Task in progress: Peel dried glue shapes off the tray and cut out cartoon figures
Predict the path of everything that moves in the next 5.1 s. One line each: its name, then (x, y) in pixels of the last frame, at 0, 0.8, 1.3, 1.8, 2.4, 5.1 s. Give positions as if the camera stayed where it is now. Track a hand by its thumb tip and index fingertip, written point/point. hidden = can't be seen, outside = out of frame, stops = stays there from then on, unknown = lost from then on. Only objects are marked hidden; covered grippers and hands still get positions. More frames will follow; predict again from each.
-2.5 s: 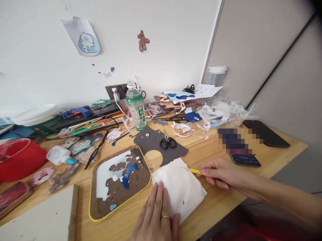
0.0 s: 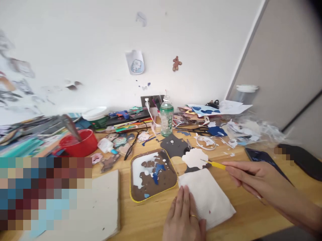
yellow tweezers: (217, 165) (93, 182) (99, 174) (103, 174) (116, 175) (164, 164)
large white cloud-shaped glue piece: (195, 159) (85, 195) (91, 191) (96, 187) (105, 185) (105, 185)
right hand: (224, 168)/(222, 175) (97, 175)/(110, 179) (109, 161)/(108, 166) (104, 173)/(112, 169) (118, 170)/(120, 172) (184, 159)/(173, 164)

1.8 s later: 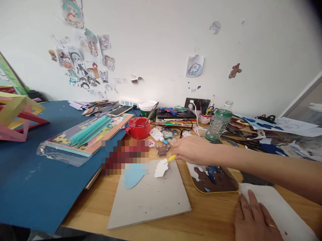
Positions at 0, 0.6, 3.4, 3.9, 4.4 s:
yellow tweezers: (172, 158) (184, 163) (229, 166) (316, 225) (316, 223)
right hand: (175, 158)/(177, 157) (188, 159)/(186, 162) (259, 168)/(241, 170) outside outside

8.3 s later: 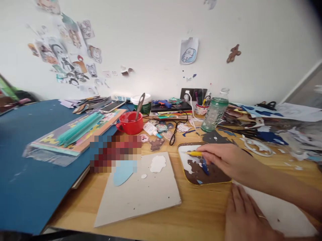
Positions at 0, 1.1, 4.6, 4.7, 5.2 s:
yellow tweezers: (195, 154) hidden outside outside outside
left hand: (282, 229)/(251, 194) (281, 230)/(253, 197) (266, 229)/(253, 199) stops

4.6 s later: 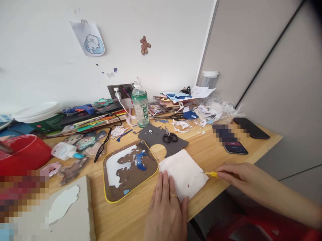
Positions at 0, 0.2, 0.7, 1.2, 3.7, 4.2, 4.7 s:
yellow tweezers: (213, 174) (216, 171) (211, 179) (208, 182) hidden (126, 173) (124, 170)
small white oval glue piece: hidden hidden (201, 171) hidden hidden (23, 235) (23, 235)
left hand: (181, 197)/(172, 177) (181, 197)/(172, 177) (182, 197)/(171, 178) (182, 197)/(171, 178) (190, 196)/(178, 173) (191, 195)/(174, 177) (189, 193)/(174, 177)
right hand: (219, 170)/(219, 179) (225, 174)/(216, 172) (224, 186)/(209, 176) (223, 189)/(209, 179) unknown

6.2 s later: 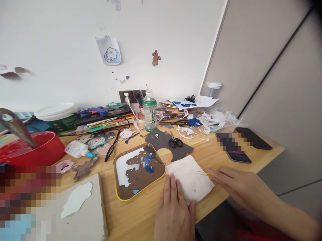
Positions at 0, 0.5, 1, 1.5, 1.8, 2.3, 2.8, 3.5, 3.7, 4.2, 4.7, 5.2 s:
yellow tweezers: (198, 164) (199, 172) (200, 170) (203, 176) (203, 175) (199, 175) (210, 175) (198, 192) (202, 193) (206, 194) (210, 190) (214, 184)
round white glue piece: (188, 162) (190, 169) (192, 167) (193, 171) (193, 171) (191, 172) (201, 173) (189, 188) (192, 188) (193, 188) (198, 185) (204, 179)

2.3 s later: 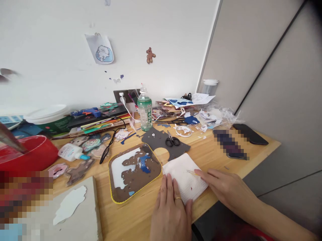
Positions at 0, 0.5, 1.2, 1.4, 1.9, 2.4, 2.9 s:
yellow tweezers: (195, 174) (206, 173) (195, 191) (199, 191) (202, 193) (206, 189) (210, 183)
round white glue piece: (187, 171) (197, 172) (186, 187) (188, 187) (190, 187) (194, 184) (200, 177)
right hand: (210, 179)/(194, 171) (209, 173)/(201, 171) (212, 196)/(195, 187) (216, 198)/(197, 187) (213, 197)/(198, 188) (216, 193)/(202, 186) (231, 193)/(210, 180)

